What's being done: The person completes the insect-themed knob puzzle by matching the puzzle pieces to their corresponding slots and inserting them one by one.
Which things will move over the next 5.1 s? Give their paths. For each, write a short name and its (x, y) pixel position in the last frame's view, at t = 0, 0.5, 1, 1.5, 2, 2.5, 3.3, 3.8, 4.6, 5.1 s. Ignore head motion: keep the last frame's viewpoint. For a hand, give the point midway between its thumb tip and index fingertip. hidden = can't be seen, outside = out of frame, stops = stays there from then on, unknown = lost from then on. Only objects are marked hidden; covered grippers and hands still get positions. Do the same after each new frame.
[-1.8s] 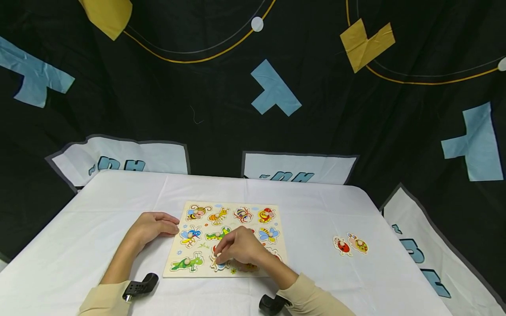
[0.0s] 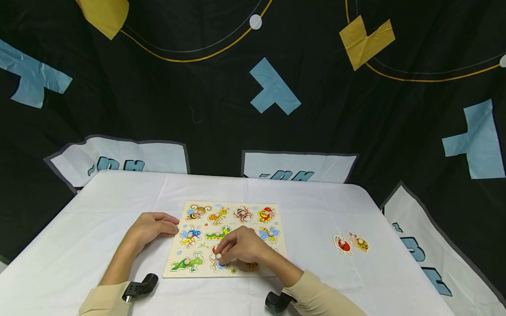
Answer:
right hand: (213, 257) (223, 249) (239, 239) (259, 232) (278, 229) (297, 222) (328, 222) (342, 228) (350, 238) (350, 240)

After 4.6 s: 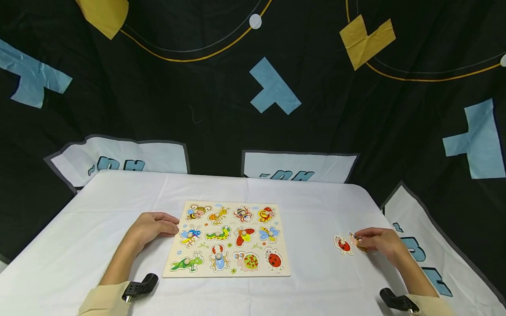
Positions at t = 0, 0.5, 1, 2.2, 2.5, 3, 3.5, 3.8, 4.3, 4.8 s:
pink snail puzzle piece with spotted shell: (359, 242) (359, 242) (359, 242) (360, 241) (357, 237) (349, 233) (336, 232) (327, 233) (315, 232) (306, 233)
right hand: (350, 238) (350, 240) (351, 240) (353, 238) (350, 235) (343, 229) (329, 229) (321, 230) (308, 231) (299, 231)

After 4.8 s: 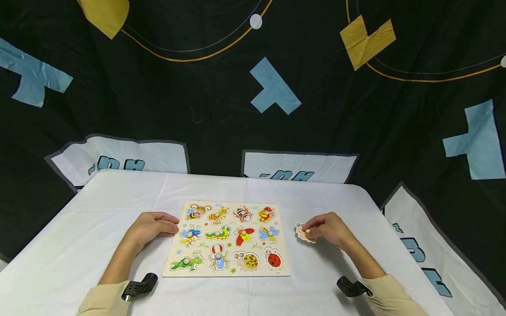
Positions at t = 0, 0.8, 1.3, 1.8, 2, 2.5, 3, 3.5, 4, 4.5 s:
pink snail puzzle piece with spotted shell: (305, 233) (289, 234) (280, 241) (271, 244) (267, 246) (258, 250) (250, 254) (247, 258) stops
right hand: (299, 231) (284, 233) (274, 239) (264, 242) (260, 244) (253, 248) (245, 252) (241, 258) stops

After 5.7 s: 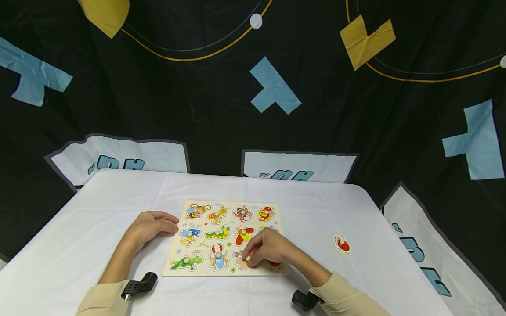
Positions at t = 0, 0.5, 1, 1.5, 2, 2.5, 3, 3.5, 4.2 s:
right hand: (241, 260) (241, 260) (245, 257) (257, 249) (273, 242) (295, 234) (311, 230) (325, 232) (332, 240)

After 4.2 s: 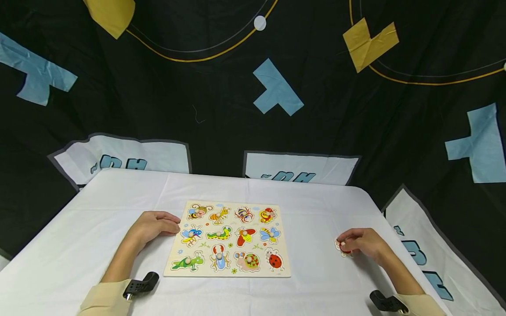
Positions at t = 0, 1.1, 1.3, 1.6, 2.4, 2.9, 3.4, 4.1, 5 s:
red ladybug puzzle piece: (345, 248) (343, 247) (342, 247) (337, 246) (316, 243) (303, 245) (292, 249) (280, 255) (275, 259)
right hand: (333, 242) (333, 243) (332, 242) (326, 241) (306, 240) (293, 243) (282, 245) (272, 251) (267, 257)

